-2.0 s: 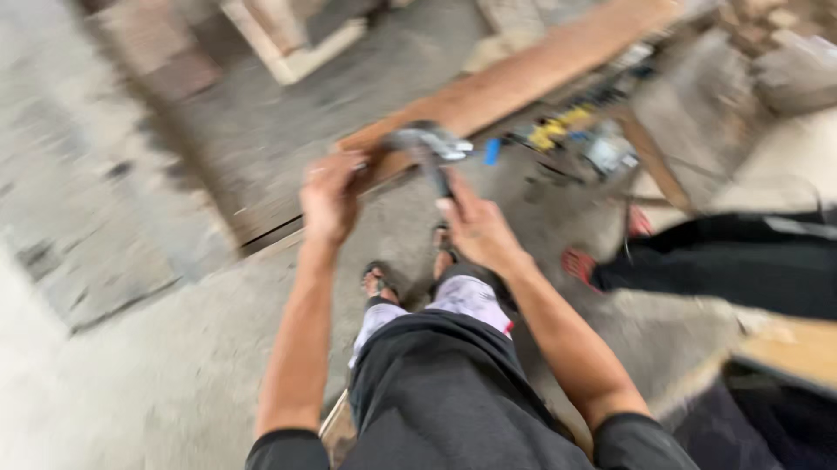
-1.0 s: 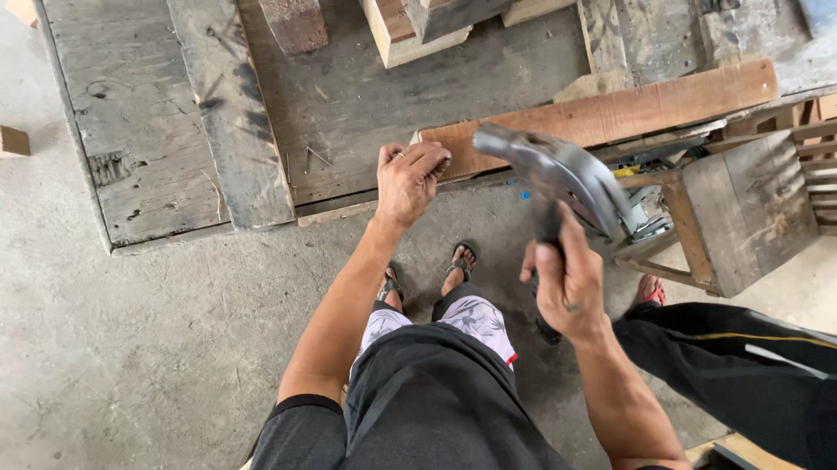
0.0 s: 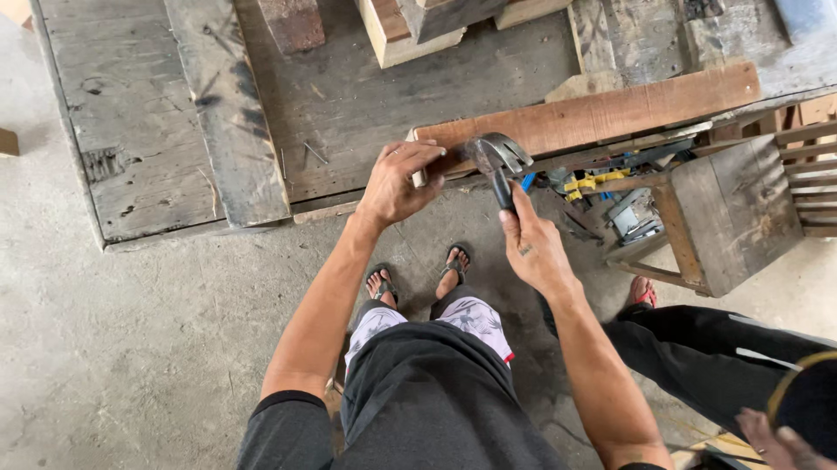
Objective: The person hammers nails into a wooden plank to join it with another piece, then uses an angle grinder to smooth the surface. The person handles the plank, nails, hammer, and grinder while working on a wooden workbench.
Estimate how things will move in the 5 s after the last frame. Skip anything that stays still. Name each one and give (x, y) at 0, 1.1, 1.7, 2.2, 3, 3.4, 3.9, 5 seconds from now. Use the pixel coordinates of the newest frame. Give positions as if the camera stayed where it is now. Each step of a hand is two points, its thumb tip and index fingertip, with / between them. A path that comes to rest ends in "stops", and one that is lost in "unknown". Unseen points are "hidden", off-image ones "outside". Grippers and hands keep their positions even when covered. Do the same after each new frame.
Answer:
claw hammer with black handle: (501, 183) (498, 171) (501, 174) (496, 176) (502, 172) (485, 178) (493, 175) (492, 181)
left hand: (438, 181)/(440, 150) (448, 180)/(420, 118) (444, 186)/(415, 111) (450, 183)/(423, 118) (445, 184)/(423, 119) (446, 180)/(423, 116) (447, 184)/(425, 118) (452, 184)/(431, 121)
right hand: (505, 216)/(512, 181) (499, 201)/(503, 172) (501, 204)/(506, 174) (498, 208)/(506, 176) (510, 214)/(513, 180) (491, 206)/(496, 173) (495, 203)/(506, 203) (494, 204)/(506, 203)

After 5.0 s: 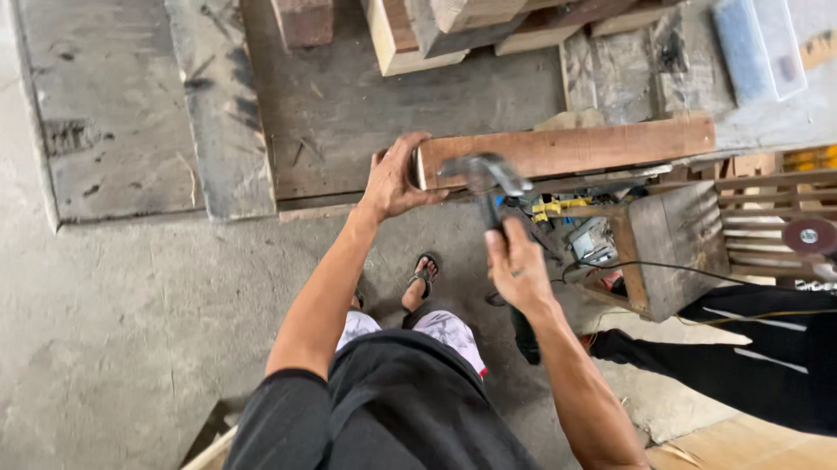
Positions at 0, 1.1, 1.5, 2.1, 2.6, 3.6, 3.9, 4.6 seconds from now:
claw hammer with black handle: (487, 204) (515, 252) (553, 307) (581, 296) (545, 277) (498, 231) (502, 227) (512, 255)
steel nail: (311, 148) (311, 148) (351, 149) (421, 153) (471, 124) (468, 119) stops
left hand: (445, 202)/(430, 137) (418, 208)/(386, 124) (317, 139)/(321, 134) (431, 158)/(434, 150) (478, 121)/(471, 119) (476, 117)/(469, 114) stops
right hand: (488, 227)/(498, 226) (500, 270)/(499, 271) (521, 330)/(528, 317) (548, 319)/(549, 311) (539, 301)/(537, 293) (517, 247)/(524, 232) (516, 240)/(522, 225) (532, 274)/(530, 258)

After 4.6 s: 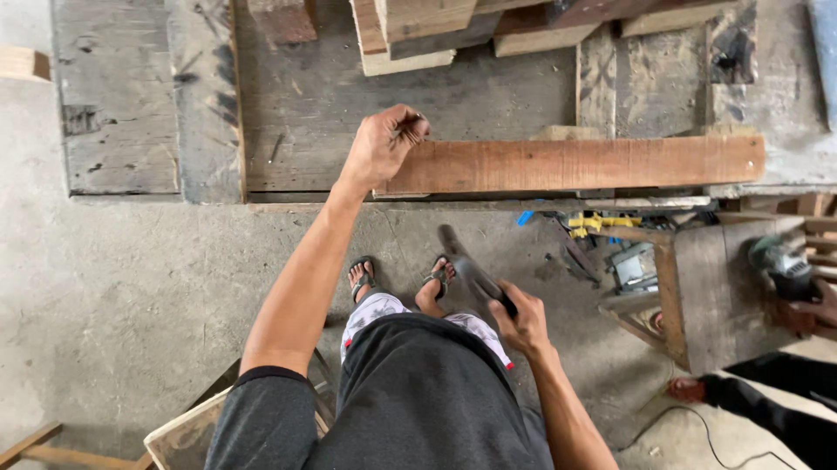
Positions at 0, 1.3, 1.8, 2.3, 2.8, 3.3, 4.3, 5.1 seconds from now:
claw hammer with black handle: (477, 278) (544, 186) (643, 206) (714, 253) (749, 203) (627, 187) (466, 210) (473, 223)
steel nail: (411, 127) (426, 148) stops
left hand: (425, 125)/(421, 126) (425, 152)/(428, 145) (411, 203)/(390, 123) (407, 200)/(393, 133) (408, 201)/(393, 132) (407, 199)/(393, 131) (405, 201)/(394, 129) (275, 156)/(258, 141)
right hand: (494, 303)/(497, 285) (509, 233)/(519, 214) (571, 270)/(572, 239) (613, 287)/(620, 247) (591, 250)/(587, 229) (550, 241)/(542, 227) (462, 249)/(475, 254) (463, 260)/(468, 269)

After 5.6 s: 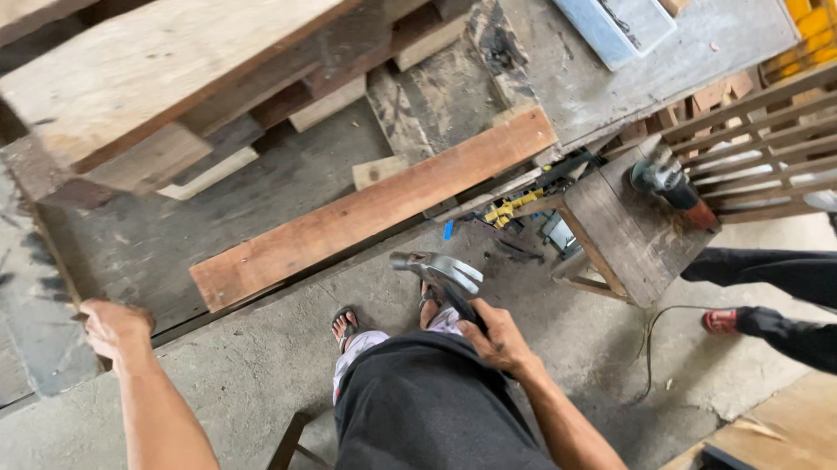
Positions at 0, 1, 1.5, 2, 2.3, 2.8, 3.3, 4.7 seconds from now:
claw hammer with black handle: (451, 290) (588, 247) (670, 140) (689, 107) (604, 131) (593, 143) (579, 152) (746, 112)
left hand: (132, 305)/(86, 304) (530, 116)/(526, 110) (531, 123)/(527, 117) (532, 123)/(528, 120) (535, 121)/(530, 115) (494, 183)/(468, 133) (485, 186)/(465, 135) (477, 185)/(460, 128)
right hand: (459, 323)/(465, 313) (590, 277)/(585, 284) (663, 181)/(657, 178) (671, 151)/(671, 154) (618, 167)/(629, 177) (600, 172)/(616, 176) (584, 180)/(600, 179) (668, 159)/(654, 158)

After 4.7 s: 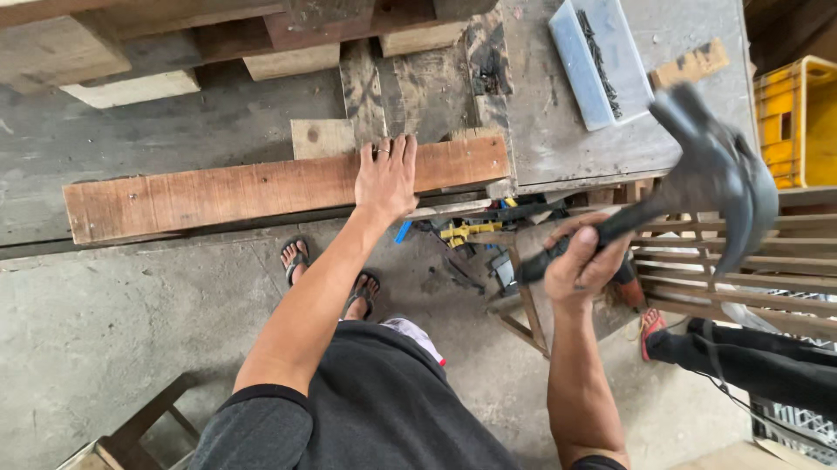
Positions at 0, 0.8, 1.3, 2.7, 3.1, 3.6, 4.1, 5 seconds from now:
claw hammer with black handle: (654, 209) (495, 196) (491, 206) (583, 306) (601, 197) (503, 117) (518, 132) (519, 138)
long reddish wooden plank: (290, 187) (290, 187) (290, 187) (290, 187) (290, 187) (299, 185) (306, 195) (306, 194)
small pale wooden block: (323, 138) (291, 133) hidden hidden hidden (314, 163) stops
left hand: (410, 196)/(407, 133) (383, 151)/(359, 104) (353, 150)/(348, 161) (621, 62)/(624, 61) (516, 153)/(515, 140) (34, 211)/(34, 205) (56, 199)/(57, 198) (334, 147)/(327, 145)
right hand: (577, 230)/(567, 225) (475, 220)/(474, 227) (471, 225)/(468, 232) (566, 326)/(564, 331) (573, 233)/(581, 225) (486, 165)/(490, 137) (490, 164)/(503, 154) (494, 164)/(505, 161)

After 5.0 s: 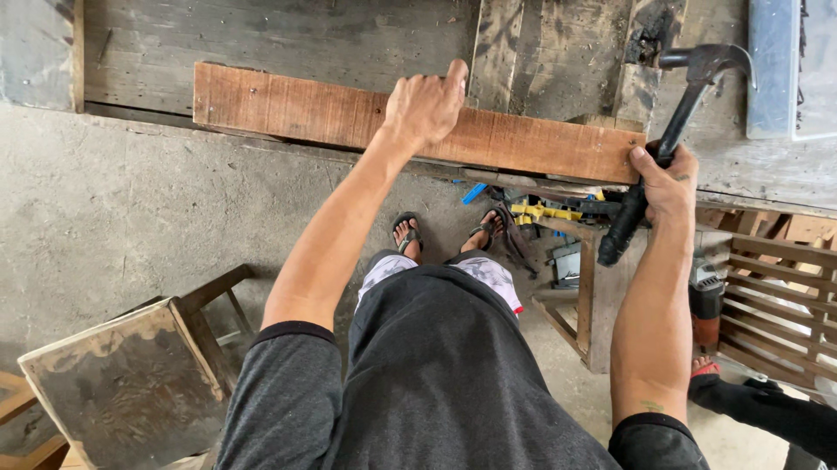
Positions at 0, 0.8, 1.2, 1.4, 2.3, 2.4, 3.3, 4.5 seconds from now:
claw hammer with black handle: (677, 124) (684, 122) (681, 126) (683, 126) (712, 199) (713, 210) (650, 251) (576, 243)
long reddish wooden plank: (418, 127) (428, 129) (433, 127) (426, 129) (432, 123) (432, 123) (382, 114) (415, 124)
small bunch of dark nails: hidden (264, 145) (386, 161) (425, 123) (439, 113) (432, 111) hidden (445, 120)
left hand: (461, 82)/(453, 78) (284, 139)/(286, 124) (402, 162)/(400, 151) (441, 127)/(441, 117) (452, 110)/(447, 103) (445, 108)/(440, 99) (169, 55)/(179, 38) (457, 120)/(454, 114)
right hand: (632, 147)/(646, 147) (636, 151)/(649, 152) (637, 150)/(648, 150) (638, 153)/(650, 152) (698, 184)/(699, 188) (692, 211)/(684, 219) (629, 272)/(610, 270) (564, 268)/(555, 264)

